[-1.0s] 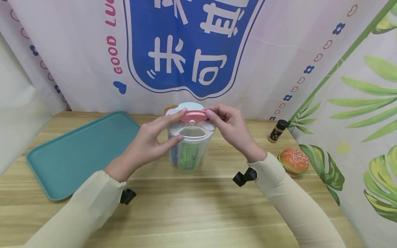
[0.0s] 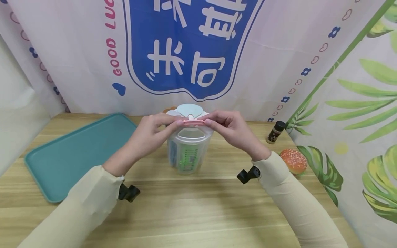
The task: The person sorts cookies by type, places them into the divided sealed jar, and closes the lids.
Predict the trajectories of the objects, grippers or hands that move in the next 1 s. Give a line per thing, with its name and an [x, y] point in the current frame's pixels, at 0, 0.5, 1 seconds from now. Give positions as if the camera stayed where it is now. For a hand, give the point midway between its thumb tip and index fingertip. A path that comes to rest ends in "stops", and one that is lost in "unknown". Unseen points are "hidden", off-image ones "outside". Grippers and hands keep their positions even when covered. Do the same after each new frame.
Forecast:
pink jar lid flap: [193, 123] [192, 128] [192, 132]
left hand: [180, 122] [178, 129] [178, 133]
right hand: [198, 123] [197, 131] [198, 137]

